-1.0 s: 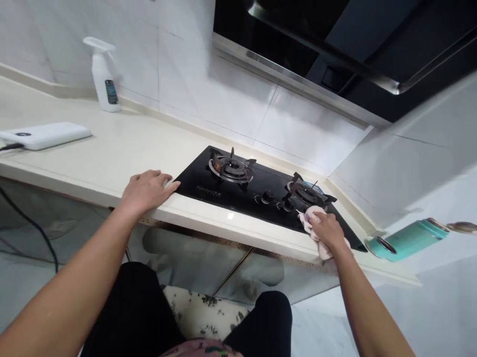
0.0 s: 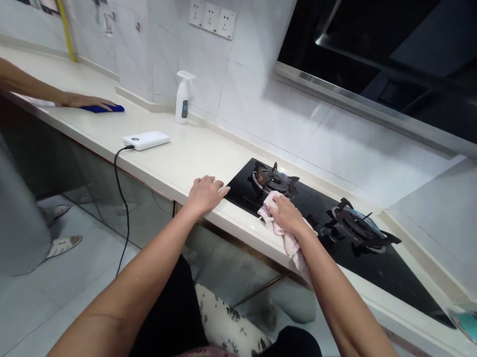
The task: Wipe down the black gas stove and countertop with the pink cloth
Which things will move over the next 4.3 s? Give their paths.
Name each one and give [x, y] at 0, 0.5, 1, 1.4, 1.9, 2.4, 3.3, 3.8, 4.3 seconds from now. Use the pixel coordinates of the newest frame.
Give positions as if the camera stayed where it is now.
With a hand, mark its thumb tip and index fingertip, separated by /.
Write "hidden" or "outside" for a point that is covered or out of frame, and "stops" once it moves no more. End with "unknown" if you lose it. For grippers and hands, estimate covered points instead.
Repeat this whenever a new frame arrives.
pink cloth: [279, 222] [245, 197] [252, 234] [356, 297] [239, 227] [283, 253] [252, 237] [249, 239] [258, 243]
left hand: [228, 187]/[223, 187] [222, 179]/[222, 181] [219, 178]/[220, 187] [225, 181]/[223, 184] [224, 183]/[220, 185] [222, 186]/[219, 184] [263, 256]/[271, 223] [264, 260]/[265, 227] [266, 260]/[276, 239]
right hand: [267, 206]/[269, 198] [228, 183]/[228, 177] [244, 231]/[236, 222] [353, 280]/[349, 275] [221, 229]/[224, 213] [279, 256]/[285, 242] [246, 223]/[240, 215] [314, 237]/[309, 231] [309, 242]/[306, 236]

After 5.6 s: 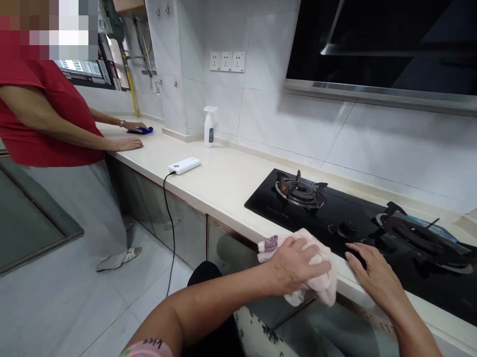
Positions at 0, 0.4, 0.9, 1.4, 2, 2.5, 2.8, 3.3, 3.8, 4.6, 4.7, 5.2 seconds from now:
pink cloth: [306, 266] [222, 217] [216, 216] [225, 194] [248, 213] [254, 217] [254, 216] [233, 190] [203, 194] [221, 209] [205, 202] [189, 192]
left hand: [319, 285]/[327, 264] [227, 232]/[232, 206] [225, 215]/[230, 203] [238, 180]/[236, 174] [271, 213]/[275, 209] [271, 226]/[273, 212] [282, 216]/[278, 206] [247, 183]/[246, 177] [219, 187]/[217, 181] [229, 205]/[231, 199] [215, 195]/[216, 189] [199, 185]/[198, 179]

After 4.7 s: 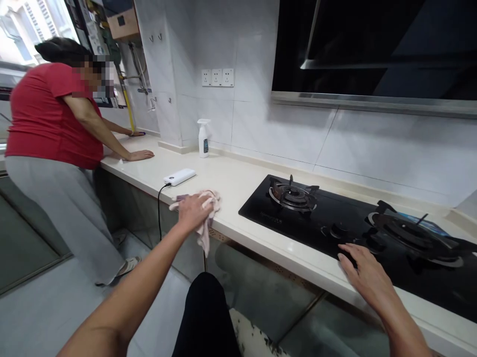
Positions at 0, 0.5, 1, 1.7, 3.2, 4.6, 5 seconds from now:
pink cloth: [201, 211] [185, 202] [236, 228] [233, 228] [206, 214] [300, 228] [299, 230]
left hand: [211, 204]/[211, 198] [194, 195]/[194, 189] [245, 230]/[246, 220] [239, 237]/[240, 223] [214, 227]/[211, 211] [327, 238]/[324, 219] [301, 230]/[300, 216]
right hand: [341, 254]/[338, 247] [340, 254]/[338, 247] [341, 254]/[338, 246] [343, 255]/[339, 248] [342, 252]/[338, 245] [347, 248]/[337, 246] [329, 240]/[322, 231]

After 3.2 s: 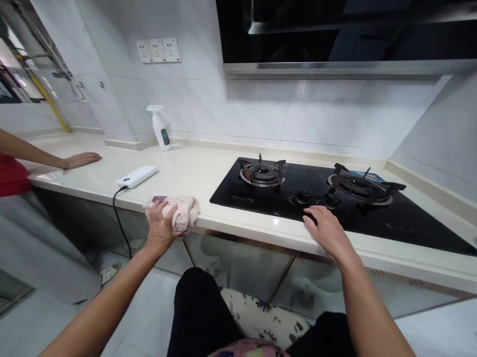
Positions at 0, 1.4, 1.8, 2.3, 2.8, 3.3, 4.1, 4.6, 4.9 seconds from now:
pink cloth: [175, 212] [270, 204] [268, 207] [286, 199] [299, 181] [307, 177] [310, 183] [337, 196] [375, 231]
left hand: [187, 223]/[181, 208] [292, 209]/[289, 192] [269, 207]/[268, 194] [224, 195]/[228, 193] [219, 198]/[225, 197] stops
right hand: [306, 217]/[303, 212] [308, 213]/[301, 213] [293, 210]/[288, 203] [287, 190]/[281, 188] [298, 177]/[294, 177] [291, 174]/[293, 168] [306, 185]/[303, 182] [339, 189]/[333, 192] [375, 217]/[370, 219]

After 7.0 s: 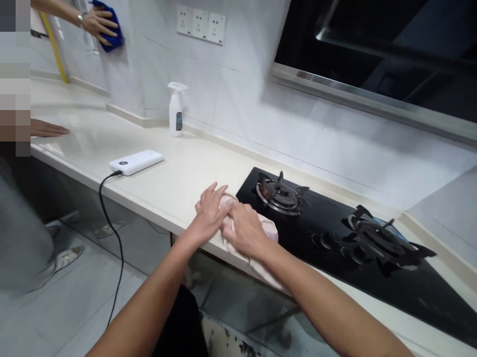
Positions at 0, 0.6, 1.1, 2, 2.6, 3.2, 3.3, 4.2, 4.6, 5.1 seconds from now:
pink cloth: [246, 233] [308, 274] [289, 275] [317, 295] [285, 301] [310, 319] [325, 329] [288, 261] stops
left hand: [229, 201]/[229, 188] [259, 218]/[253, 214] [289, 252]/[286, 246] [303, 293]/[307, 282] [304, 262]/[302, 258] [325, 271]/[308, 261] [319, 259]/[304, 254] [253, 201]/[255, 196] [249, 239]/[249, 224] [243, 229]/[234, 223]
right hand: [226, 222]/[226, 214] [319, 275]/[310, 261] [309, 283]/[308, 268] [333, 324]/[338, 311] [319, 324]/[315, 295] [343, 311]/[339, 313] [347, 313]/[338, 304] [342, 249]/[337, 243] [334, 318]/[328, 291] [333, 323]/[346, 324]

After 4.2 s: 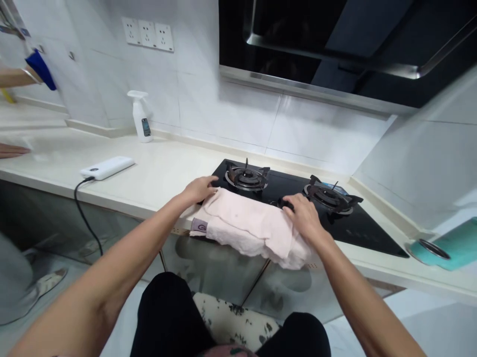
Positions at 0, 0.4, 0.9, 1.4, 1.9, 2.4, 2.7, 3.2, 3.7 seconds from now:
pink cloth: [252, 227] [250, 229] [251, 228] [256, 230] [268, 204] [281, 199] [258, 198] [237, 176] [232, 209]
left hand: [216, 185]/[219, 181] [213, 213]/[215, 204] [210, 208]/[203, 206] [204, 203]/[202, 206] [201, 138]/[197, 143] [194, 95]/[192, 94] [196, 122]/[201, 111] [193, 116]/[193, 113] [170, 205]/[176, 198]
right hand: [286, 207]/[284, 204] [286, 258]/[279, 239] [282, 259]/[293, 258] [300, 228]/[301, 237] [367, 154]/[364, 161] [412, 148]/[409, 151] [346, 140]/[352, 148] [294, 134]/[296, 137] [288, 229]/[285, 233]

